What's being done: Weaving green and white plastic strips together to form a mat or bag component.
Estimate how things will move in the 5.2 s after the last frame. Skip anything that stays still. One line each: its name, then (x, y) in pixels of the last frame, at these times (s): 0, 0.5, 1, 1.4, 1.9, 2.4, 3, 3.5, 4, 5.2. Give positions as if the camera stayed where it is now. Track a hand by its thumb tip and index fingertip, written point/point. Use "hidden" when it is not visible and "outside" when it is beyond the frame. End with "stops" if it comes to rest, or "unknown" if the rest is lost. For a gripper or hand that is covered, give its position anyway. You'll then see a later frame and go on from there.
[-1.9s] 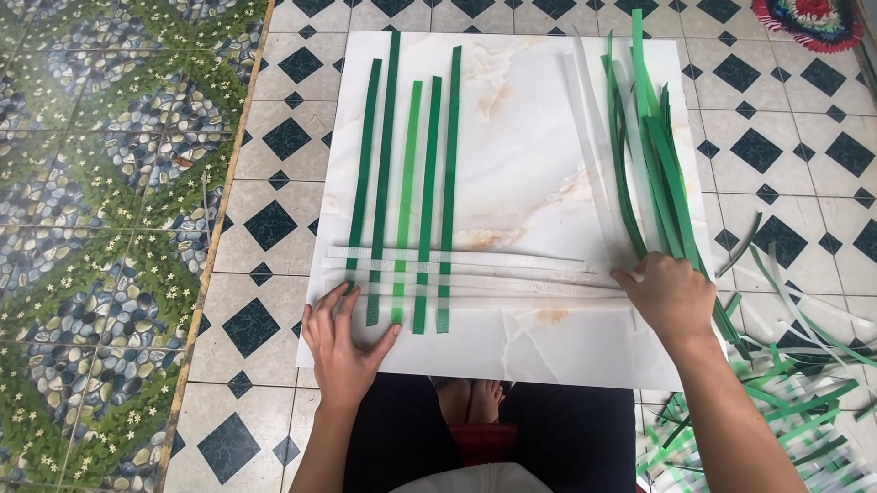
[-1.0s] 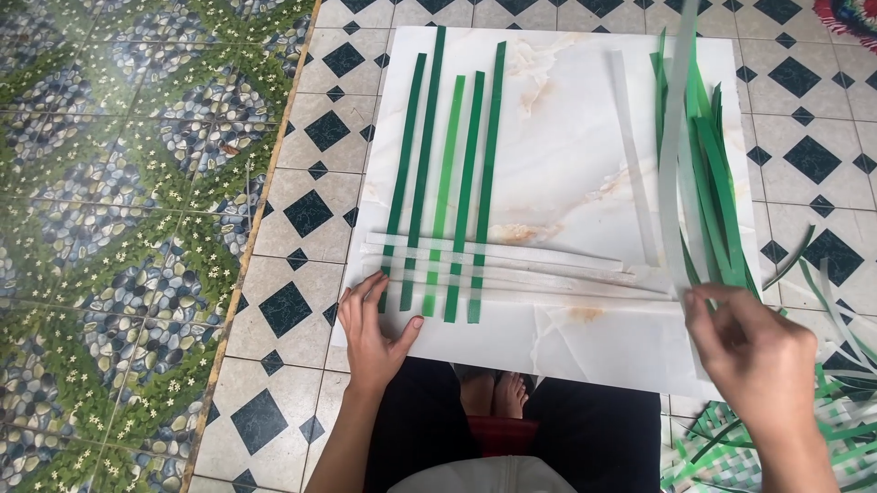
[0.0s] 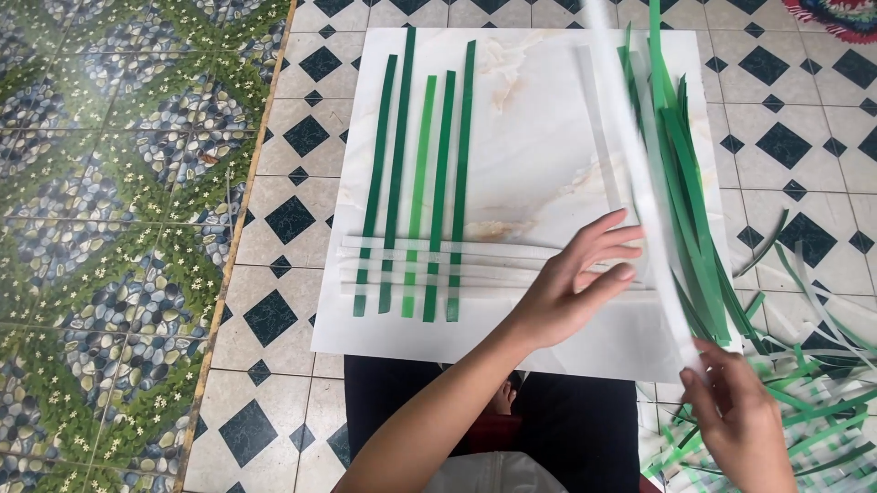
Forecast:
long translucent white plastic strip: (644, 192) (693, 141) (658, 184) (641, 172) stops
translucent white plastic strip: (654, 164) (654, 164) (654, 164) (652, 127) (673, 90) (626, 44) (473, 230) (466, 220) (474, 223) (637, 254)
left hand: (627, 272)/(628, 216) (607, 239)/(610, 222) (620, 242)/(602, 219) (615, 239)/(606, 219) (625, 247)/(620, 221) (638, 247)/(640, 222) (514, 452)/(525, 437) (502, 444)/(510, 420) (500, 441)/(510, 419) (457, 264)/(436, 232)
right hand: (689, 379)/(697, 347) (736, 270)/(740, 248) (702, 272)/(718, 251) (666, 148)/(675, 154) (669, 114)/(680, 123) (626, 54)/(634, 46) (482, 224)/(479, 227) (487, 186)/(485, 198) (478, 230)/(480, 228) (516, 223)/(517, 230)

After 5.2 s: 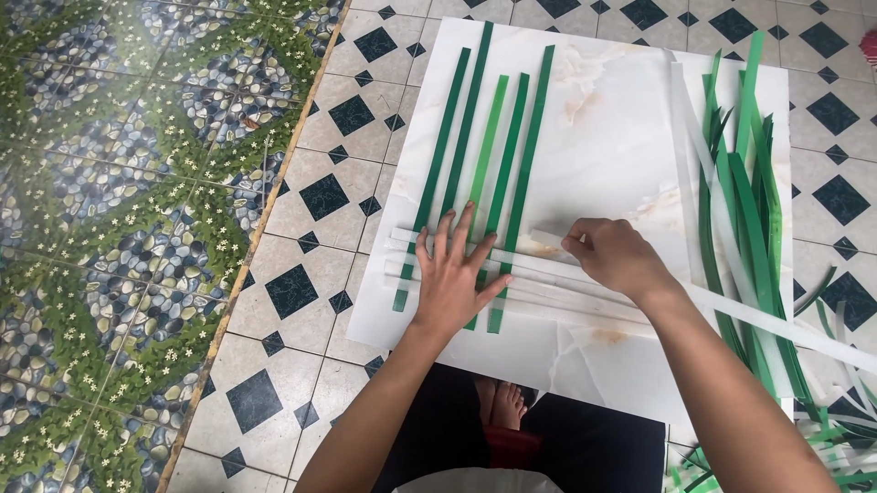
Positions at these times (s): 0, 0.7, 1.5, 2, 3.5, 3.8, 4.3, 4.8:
translucent white plastic strip: (706, 297) (652, 258) (652, 252) (694, 258) (667, 277) (665, 277) (672, 295) (683, 270)
dark green plastic strip: (522, 188) (513, 186) (503, 187) (505, 187) (526, 189) stops
left hand: (511, 276)/(493, 240) (511, 280)/(491, 242) (512, 280)/(490, 240) (521, 297)/(490, 241) (520, 306)/(490, 240) stops
right hand: (575, 242)/(573, 250) (546, 237)/(538, 239) (545, 231)/(535, 234) (557, 225)/(556, 227) (520, 237)/(537, 241) (512, 230)/(531, 245) (513, 234)/(533, 249) (568, 232)/(576, 243)

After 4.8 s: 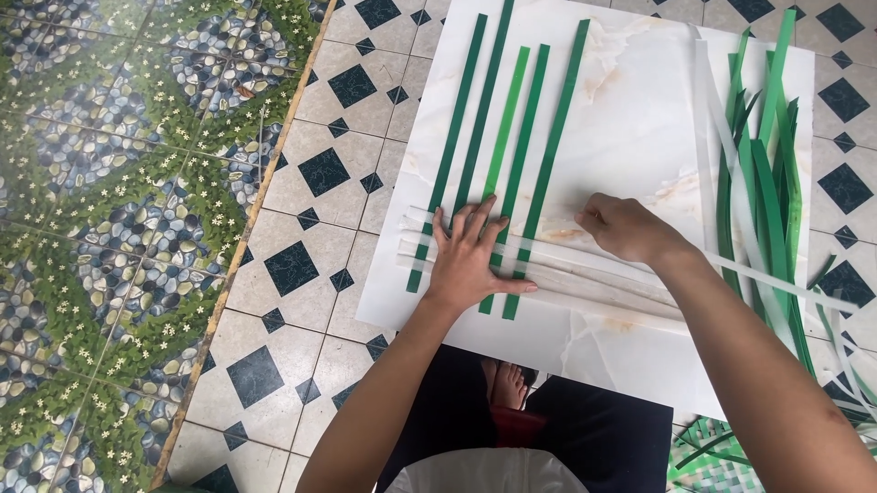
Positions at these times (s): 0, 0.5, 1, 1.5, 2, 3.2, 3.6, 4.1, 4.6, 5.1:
translucent white plastic strip: (706, 257) (697, 267) (676, 259) (665, 260) (658, 259) (648, 250) (647, 249) (642, 255) (637, 254) (638, 249)
left hand: (537, 289)/(504, 224) (534, 300)/(506, 223) (531, 297)/(507, 224) (532, 298)/(508, 224) (530, 298)/(506, 224) (530, 299)/(503, 231) (531, 301)/(501, 209) (515, 266)/(461, 186) (467, 207)/(462, 187) (463, 205)/(461, 198)
right hand: (587, 215)/(593, 227) (582, 225)/(581, 230) (560, 219)/(553, 222) (543, 216)/(540, 209) (518, 224)/(523, 213) (514, 219)/(509, 213) (512, 225)/(509, 220) (519, 233)/(504, 214) (500, 241)/(502, 219) (492, 245)/(503, 219)

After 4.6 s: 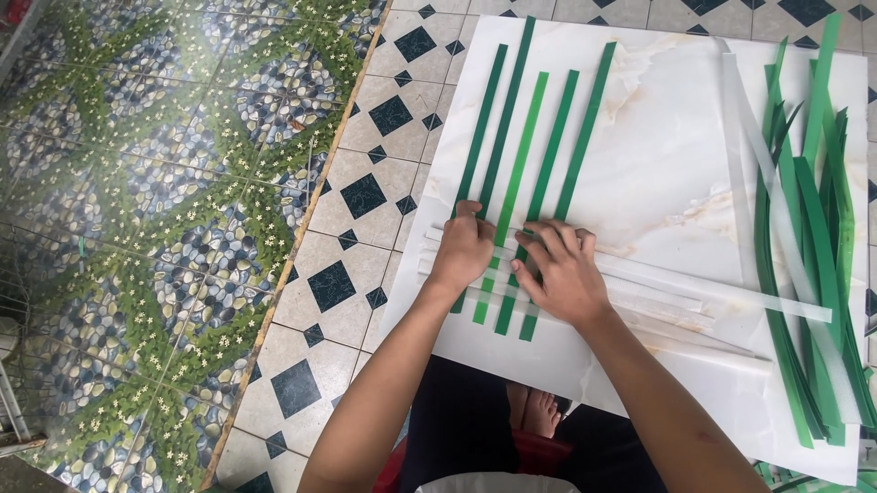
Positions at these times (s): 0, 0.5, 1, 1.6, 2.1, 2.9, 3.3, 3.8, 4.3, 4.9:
translucent white plastic strip: (658, 277) (660, 271) (641, 271) (637, 268) (633, 270) (628, 264) (623, 264) (617, 263) (614, 267) (605, 268)
left hand: (484, 228)/(480, 210) (482, 227)/(482, 219) (477, 227)/(484, 221) (472, 218)/(487, 217) (487, 236)/(491, 228) (483, 227)/(484, 223) (480, 224)/(482, 223) (471, 217)/(468, 209) (461, 265)/(455, 250) (461, 310)/(472, 291)

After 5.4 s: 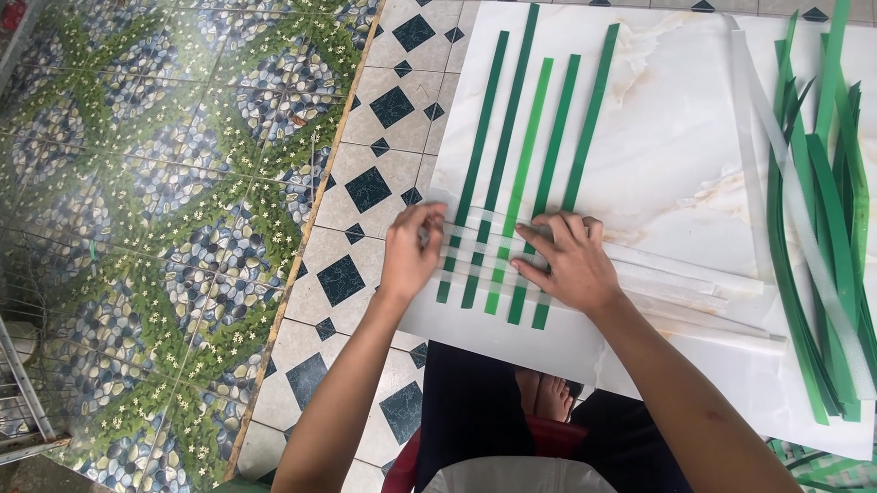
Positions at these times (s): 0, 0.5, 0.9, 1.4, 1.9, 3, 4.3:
translucent white plastic strip: (612, 251) (611, 249) (602, 246) (594, 244) (586, 242) stops
left hand: (439, 229)/(448, 211) (478, 204)/(460, 203) (473, 206)/(458, 202) (480, 210)/(452, 202) (457, 201)/(450, 196) (454, 299)/(473, 207) (452, 301)/(447, 195)

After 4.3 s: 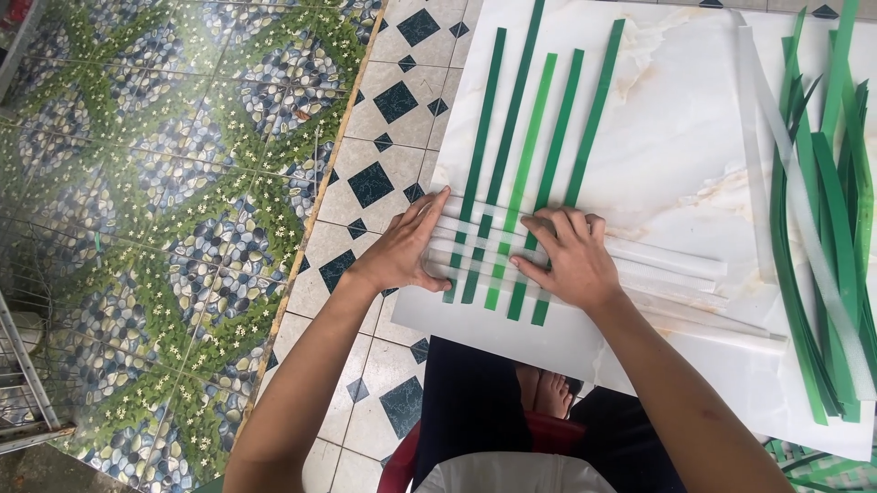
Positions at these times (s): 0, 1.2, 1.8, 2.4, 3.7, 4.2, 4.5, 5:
left hand: (451, 296)/(447, 190) (448, 292)/(476, 202) (448, 290)/(473, 211) (453, 297)/(474, 210) (456, 271)/(458, 251) (455, 260)/(454, 256) (463, 262)/(457, 257) (462, 263)/(458, 256)
right hand: (514, 258)/(526, 222) (514, 253)/(523, 223) (513, 255)/(524, 226) (510, 265)/(528, 228) (519, 295)/(549, 238) stops

